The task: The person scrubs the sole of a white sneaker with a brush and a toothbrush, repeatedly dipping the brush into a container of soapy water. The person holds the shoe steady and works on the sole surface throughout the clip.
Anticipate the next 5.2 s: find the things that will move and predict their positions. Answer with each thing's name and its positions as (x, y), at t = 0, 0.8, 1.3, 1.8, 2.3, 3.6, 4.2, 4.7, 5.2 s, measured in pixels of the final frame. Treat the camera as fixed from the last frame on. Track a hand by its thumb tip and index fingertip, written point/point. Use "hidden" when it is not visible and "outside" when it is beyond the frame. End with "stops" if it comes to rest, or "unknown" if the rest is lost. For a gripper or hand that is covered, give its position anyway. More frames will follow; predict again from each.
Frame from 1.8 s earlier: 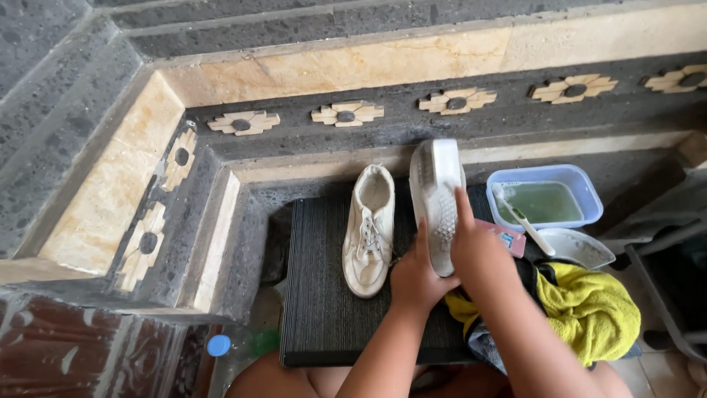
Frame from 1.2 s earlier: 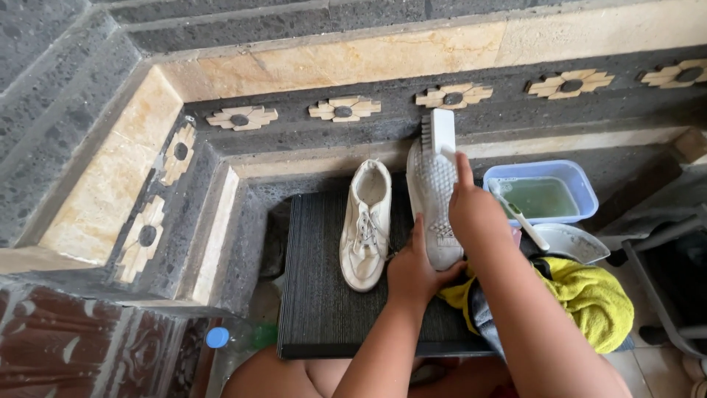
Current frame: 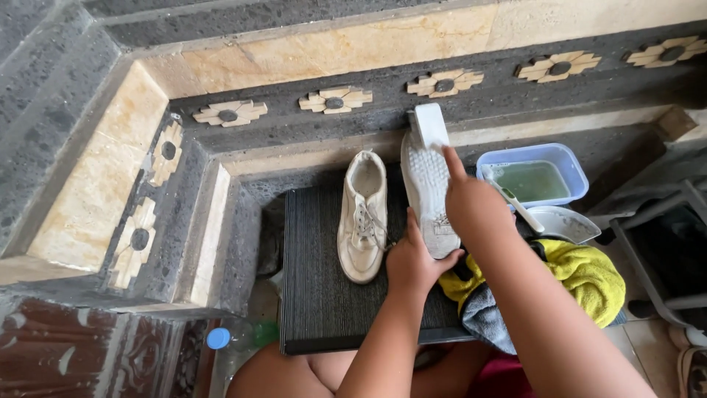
white scrub brush: (431, 129) (450, 203) (441, 177) (426, 145) (457, 178) (444, 214) (455, 195) (470, 229) (460, 266)
left hand: (459, 255)/(408, 210) (463, 253)/(409, 210) (457, 255)/(412, 209) (461, 252)/(411, 206) (464, 254)/(412, 208) (460, 251)/(408, 201) (459, 257)/(409, 202) (465, 255)/(408, 199) (441, 248)/(407, 200)
right hand: (459, 196)/(448, 150) (466, 270)/(465, 227) (463, 246)/(455, 199) (453, 198)/(442, 162) (475, 238)/(477, 199) (469, 286)/(463, 239) (477, 262)/(472, 219) (492, 304)/(494, 258) (489, 351)/(482, 306)

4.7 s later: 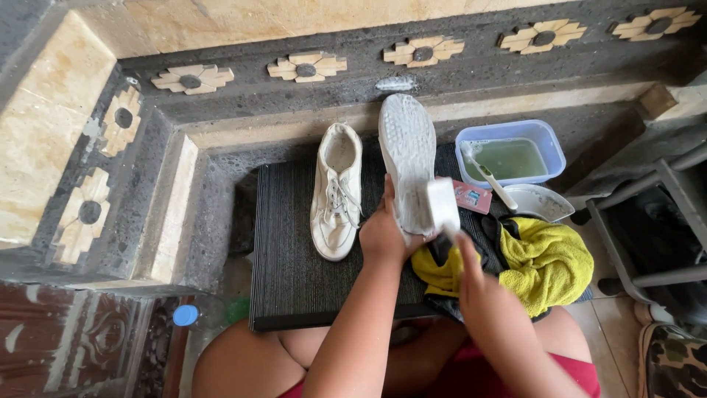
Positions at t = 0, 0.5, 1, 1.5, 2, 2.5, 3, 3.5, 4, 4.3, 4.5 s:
white scrub brush: (443, 207) (433, 244) (413, 192) (419, 152) (419, 126) (414, 151) (423, 201) (423, 188) (419, 111) (424, 218) (414, 131)
left hand: (438, 233)/(383, 176) (415, 226)/(382, 177) (434, 226)/(383, 177) (423, 218)/(382, 178) (414, 239)/(392, 174) (420, 242)/(390, 179) (435, 230)/(390, 178) (427, 237)/(392, 175) (435, 237)/(391, 176) (435, 240)/(392, 183) (433, 234)/(389, 179)
right hand: (461, 280)/(466, 236) (456, 326)/(452, 283) (434, 268)/(430, 220) (439, 231)/(440, 180) (438, 191)/(441, 149) (435, 223)/(431, 182) (438, 279)/(442, 233) (441, 262)/(439, 216) (434, 174)/(434, 134) (448, 291)/(440, 255) (433, 197)/(434, 157)

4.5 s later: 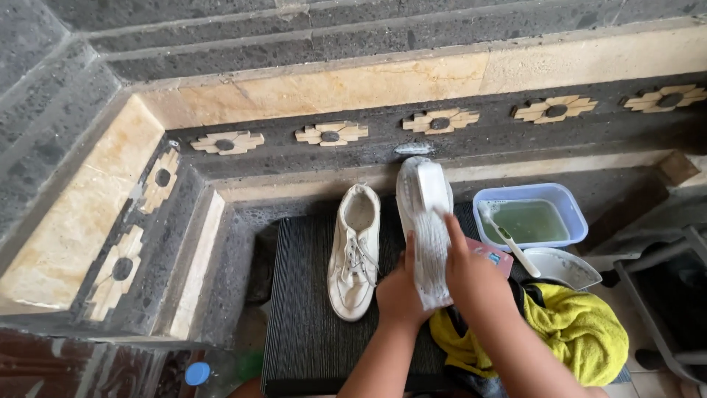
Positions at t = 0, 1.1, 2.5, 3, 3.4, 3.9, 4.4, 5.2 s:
white scrub brush: (433, 190) (425, 161) (439, 243) (418, 154) (437, 221) (430, 184) (419, 192) (434, 194)
left hand: (453, 293)/(408, 234) (443, 303)/(413, 231) (448, 290)/(410, 235) (442, 299)/(411, 230) (436, 292)/(413, 234) (447, 300)/(409, 232) (438, 292)/(408, 231) (447, 296)/(411, 233)
right hand: (453, 256)/(453, 215) (444, 226)/(440, 186) (460, 321)/(459, 270) (439, 229)/(429, 174) (460, 303)/(453, 250) (457, 254)/(447, 207) (443, 276)/(427, 220) (451, 263)/(448, 219)

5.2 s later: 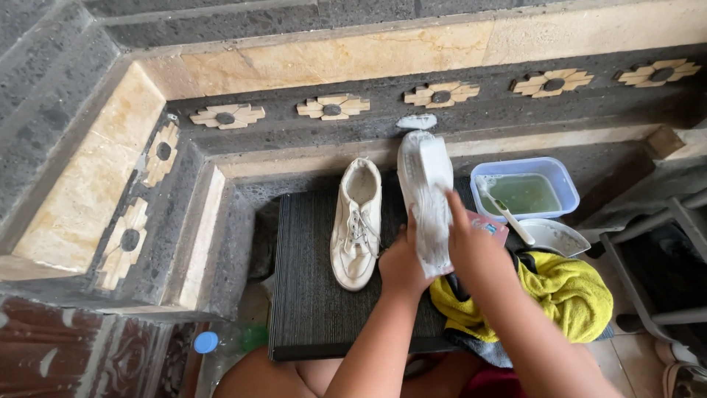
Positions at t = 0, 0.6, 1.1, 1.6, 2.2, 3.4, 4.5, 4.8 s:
white scrub brush: (436, 167) (431, 130) (437, 171) (443, 229) (447, 199) (436, 141) (438, 222) (433, 166)
right hand: (452, 233)/(450, 191) (449, 185)/(447, 151) (450, 236)/(448, 199) (459, 307)/(461, 260) (458, 269)/(458, 231) (453, 194)/(455, 159) (453, 291)/(454, 247) (447, 222)/(451, 186)

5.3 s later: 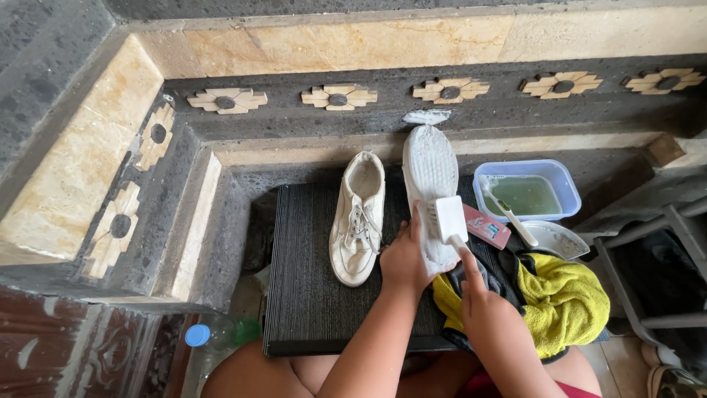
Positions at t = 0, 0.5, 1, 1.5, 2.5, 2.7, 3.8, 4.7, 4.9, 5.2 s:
white scrub brush: (451, 221) (428, 127) (436, 158) (449, 227) (462, 204) (448, 143) (434, 163) (432, 147) (440, 227) (442, 207)
left hand: (452, 255)/(413, 203) (436, 265)/(414, 202) (441, 262)/(415, 202) (442, 269)/(412, 204) (450, 265)/(417, 203) (455, 263)/(416, 202) (446, 253)/(411, 202) (452, 263)/(414, 200) (447, 263)/(415, 201) (442, 264)/(414, 201)
right hand: (464, 292)/(466, 250) (445, 186)/(441, 150) (452, 229)/(440, 191) (467, 311)/(465, 285) (478, 268)/(476, 229) (464, 202)/(463, 165) (444, 230)/(448, 189) (443, 206)/(444, 169) (456, 301)/(454, 255) (459, 271)/(456, 229)

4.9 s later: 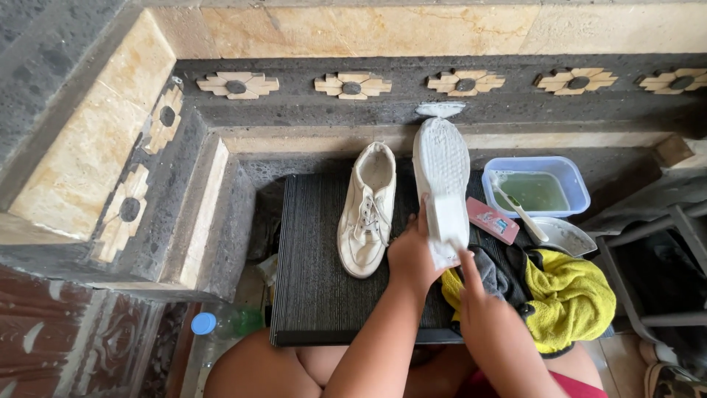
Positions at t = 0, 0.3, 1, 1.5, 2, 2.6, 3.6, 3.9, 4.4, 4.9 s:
white scrub brush: (451, 222) (454, 202) (456, 253) (442, 121) (467, 208) (464, 160) (436, 121) (447, 166) (451, 135) (456, 145)
right hand: (466, 296)/(464, 250) (470, 266)/(467, 225) (471, 330)/(476, 282) (456, 177)/(460, 140) (486, 272)/(487, 231) (482, 219)/(477, 184) (454, 178)/(449, 141) (459, 228)/(461, 188) (471, 191)/(470, 157) (473, 199)/(472, 167)

